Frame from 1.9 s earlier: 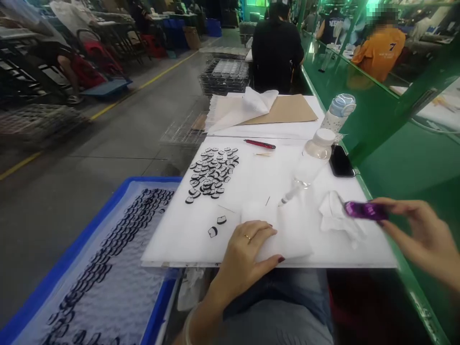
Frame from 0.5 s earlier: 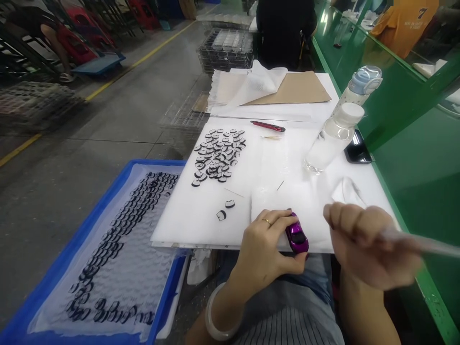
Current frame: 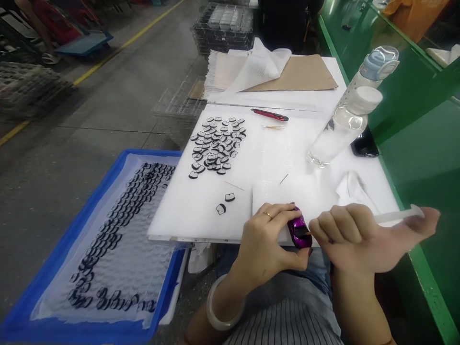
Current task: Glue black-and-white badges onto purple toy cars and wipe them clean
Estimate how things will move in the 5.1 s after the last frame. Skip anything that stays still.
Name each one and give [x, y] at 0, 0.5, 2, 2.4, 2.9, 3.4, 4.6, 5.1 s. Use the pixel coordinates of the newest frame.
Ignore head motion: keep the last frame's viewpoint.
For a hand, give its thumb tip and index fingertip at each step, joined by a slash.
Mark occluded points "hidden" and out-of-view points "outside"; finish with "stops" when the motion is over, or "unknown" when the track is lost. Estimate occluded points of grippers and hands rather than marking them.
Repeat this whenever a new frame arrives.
clear glue syringe: [374, 219] [376, 225] [378, 211] [365, 202] [364, 214] [360, 214] [384, 238] [385, 255]
right hand: [459, 220]/[370, 239] [393, 235]/[349, 235] [422, 212]/[387, 226] [410, 201]/[377, 204] [432, 199]/[362, 228] [427, 204]/[359, 228] [383, 274]/[361, 255] [361, 256]/[366, 263]

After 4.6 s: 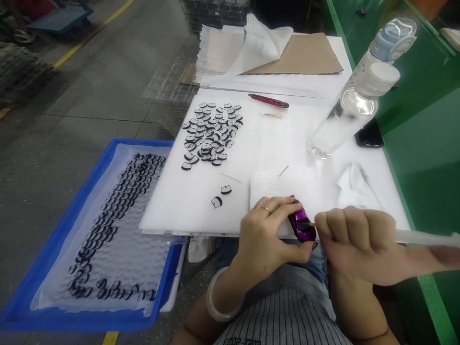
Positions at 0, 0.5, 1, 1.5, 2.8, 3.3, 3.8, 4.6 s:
clear glue syringe: [394, 235] [393, 252] [391, 260] [364, 192] [301, 188] stops
white wiping cloth: [357, 189] [357, 189] [357, 189] hidden hidden [381, 98] [379, 125] [374, 197]
black-and-white badge: [216, 201] [216, 201] [216, 201] [216, 201] [216, 200] [215, 198] [196, 199] [287, 208]
clear bottle with white cap: [349, 111] [349, 111] [349, 111] [349, 111] [349, 111] [356, 118] [357, 116] [358, 113]
left hand: [306, 236]/[304, 206] [306, 236]/[302, 206] [310, 238]/[302, 206] [307, 237]/[302, 208] [211, 203]/[211, 202] [214, 197]/[214, 199] [199, 200]/[194, 197] [282, 212]/[288, 199]
right hand: [400, 280]/[366, 252] [372, 257]/[373, 260] [365, 247]/[373, 272] [345, 189]/[313, 204] unknown

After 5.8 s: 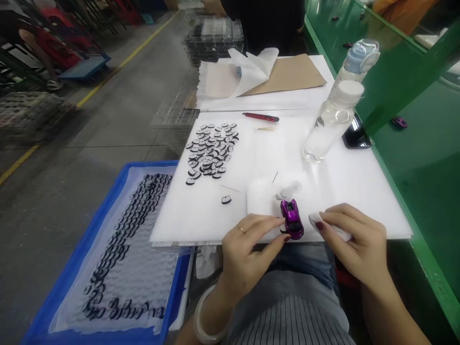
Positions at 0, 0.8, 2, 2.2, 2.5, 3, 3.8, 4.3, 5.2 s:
purple toy car: [292, 218] [292, 217] [292, 217] [295, 220] [293, 218] [438, 235] hidden hidden hidden
purple toy car: [399, 123] [399, 123] [399, 123] [399, 123] [399, 123] [399, 123] [428, 161] [285, 220] [297, 216]
clear glue syringe: [289, 191] [289, 191] [289, 191] [289, 191] [289, 191] [289, 191] [289, 191] [291, 190] [363, 179]
white wiping cloth: [327, 225] [317, 226] [300, 226] [316, 217] [343, 189] [361, 192] stops
black-and-white badge: [284, 228] [293, 224] hidden hidden hidden hidden hidden hidden hidden
small white foam pad: [282, 209] [282, 209] [282, 209] [282, 209] [282, 209] [282, 209] [282, 209] [282, 209] [297, 205]
left hand: [284, 232]/[286, 221] [287, 222]/[293, 212] [289, 229]/[291, 213] [296, 234]/[293, 217] [309, 254]/[291, 219] [280, 227]/[289, 227] [284, 227]/[291, 226] [284, 233]/[290, 220] [302, 238]/[303, 218]
right hand: [321, 220]/[317, 221] [304, 222]/[305, 223] [297, 231]/[294, 227] [318, 213]/[315, 210] [322, 196]/[331, 181] [434, 228]/[449, 225] [418, 173]/[439, 164] [289, 210]/[288, 193] [344, 179]/[330, 186]

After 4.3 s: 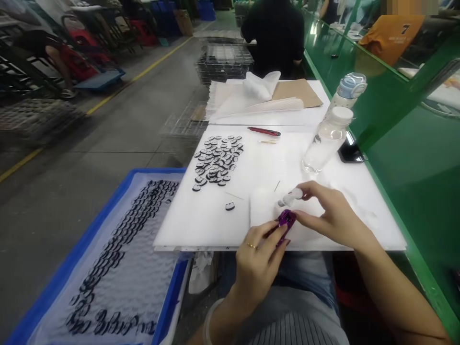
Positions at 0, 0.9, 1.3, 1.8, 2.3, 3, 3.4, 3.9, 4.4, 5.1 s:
purple toy car: [285, 224] [297, 222] [306, 233] [286, 216] [300, 224] stops
clear glue syringe: [290, 197] [353, 190] [350, 186] [344, 193] [364, 186] [365, 209] [358, 208] [362, 215] [368, 240] [348, 196]
small white foam pad: [284, 218] [295, 213] [295, 210] [289, 214] stops
left hand: [283, 239]/[289, 226] [300, 244]/[301, 224] [314, 258]/[306, 223] [290, 232]/[284, 201] [307, 242]/[301, 214] [302, 239]/[301, 210] [304, 239]/[302, 211] stops
right hand: [288, 216]/[287, 201] [335, 188]/[324, 194] [346, 179]/[342, 202] [345, 185]/[337, 206] [377, 172]/[356, 196] [408, 193]/[360, 225] [399, 198]/[352, 223] [392, 199]/[352, 228] [339, 226]/[356, 248] [328, 181]/[314, 214]

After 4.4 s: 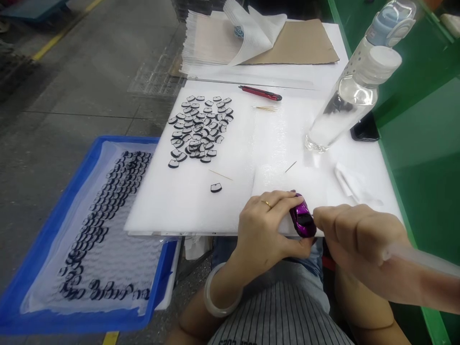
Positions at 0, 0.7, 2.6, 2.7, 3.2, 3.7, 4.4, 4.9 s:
clear glue syringe: [395, 251] [387, 195] [292, 196] stops
white wiping cloth: [352, 185] hidden hidden [327, 234] [314, 236] [339, 221] [330, 223] [323, 222]
black-and-white badge: [216, 187] [216, 187] [248, 252] [260, 250] [276, 249] [291, 226] [303, 220] hidden
left hand: [307, 231]/[305, 201] [306, 231]/[303, 204] [239, 257]/[262, 239] [251, 245]/[273, 234] [271, 245]/[280, 232] [295, 232]/[295, 222] [299, 217]/[303, 206] [302, 229]/[302, 205]
right hand: [372, 244]/[377, 260] [383, 177]/[334, 222] unknown

